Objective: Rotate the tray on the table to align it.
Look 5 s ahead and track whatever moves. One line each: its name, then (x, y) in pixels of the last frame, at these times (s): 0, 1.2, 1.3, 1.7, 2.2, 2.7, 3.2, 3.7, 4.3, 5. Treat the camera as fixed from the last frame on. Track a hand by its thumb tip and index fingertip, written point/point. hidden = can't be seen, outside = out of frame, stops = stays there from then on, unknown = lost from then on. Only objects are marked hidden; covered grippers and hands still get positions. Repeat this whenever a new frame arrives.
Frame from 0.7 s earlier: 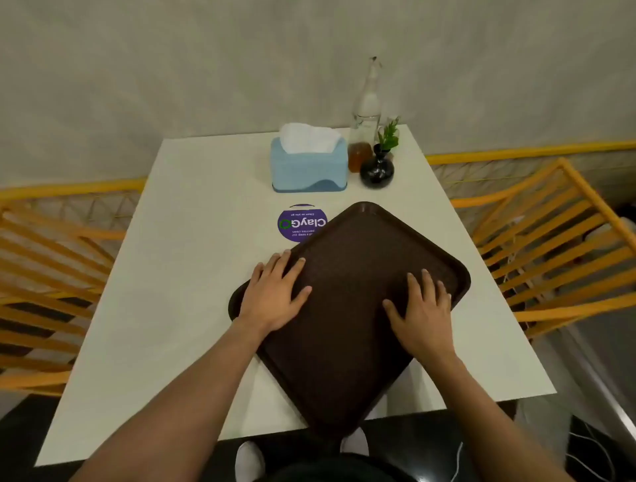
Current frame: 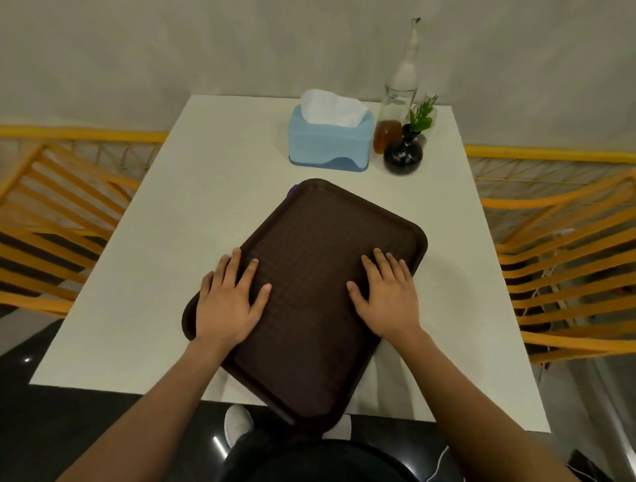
dark brown plastic tray: (310, 296) (245, 287) (236, 285) (213, 267) (209, 250) (207, 248) (206, 247) (206, 250) stops
left hand: (266, 284)/(252, 262) (151, 288)/(147, 267) (139, 284)/(135, 263) (118, 267)/(114, 250) (117, 243)/(115, 226) (120, 250)/(116, 225) (116, 251)/(113, 224) (114, 254)/(112, 227) (114, 257)/(111, 229) (110, 252)/(110, 227)
right hand: (351, 279)/(366, 258) (304, 272)/(317, 249) (292, 270)/(306, 246) (266, 247)/(280, 225) (259, 232)/(272, 211) (241, 257)/(268, 232) (235, 258)/(265, 232) (236, 264)/(265, 237) stops

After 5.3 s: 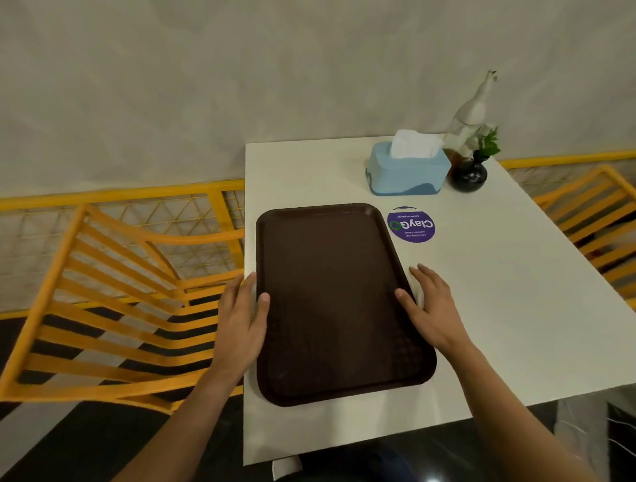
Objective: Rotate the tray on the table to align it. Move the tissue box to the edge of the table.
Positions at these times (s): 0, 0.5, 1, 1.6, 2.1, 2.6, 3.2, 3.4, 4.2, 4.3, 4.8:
light blue tissue box: (408, 166) (408, 166) (408, 165) (401, 170) (387, 165) (332, 147) (282, 162) (283, 168) (281, 146) stops
left hand: (264, 294)/(252, 272) (356, 227)/(342, 197) (407, 176)/(381, 151) (402, 180)/(380, 163) (386, 174)/(366, 155) (324, 155)/(302, 134) (266, 171)/(247, 153) (266, 175)/(248, 156) (262, 164)/(247, 148) (262, 163)/(248, 146) (260, 161)/(244, 150)
right hand: (399, 289)/(413, 267) (424, 231)/(434, 213) (439, 167)/(456, 146) (426, 177)/(442, 156) (412, 174)/(425, 154) (354, 153)/(369, 132) (295, 165)/(312, 143) (295, 171)/(311, 148) (295, 157)/(308, 134) (296, 157)/(308, 134) (297, 156)/(307, 145)

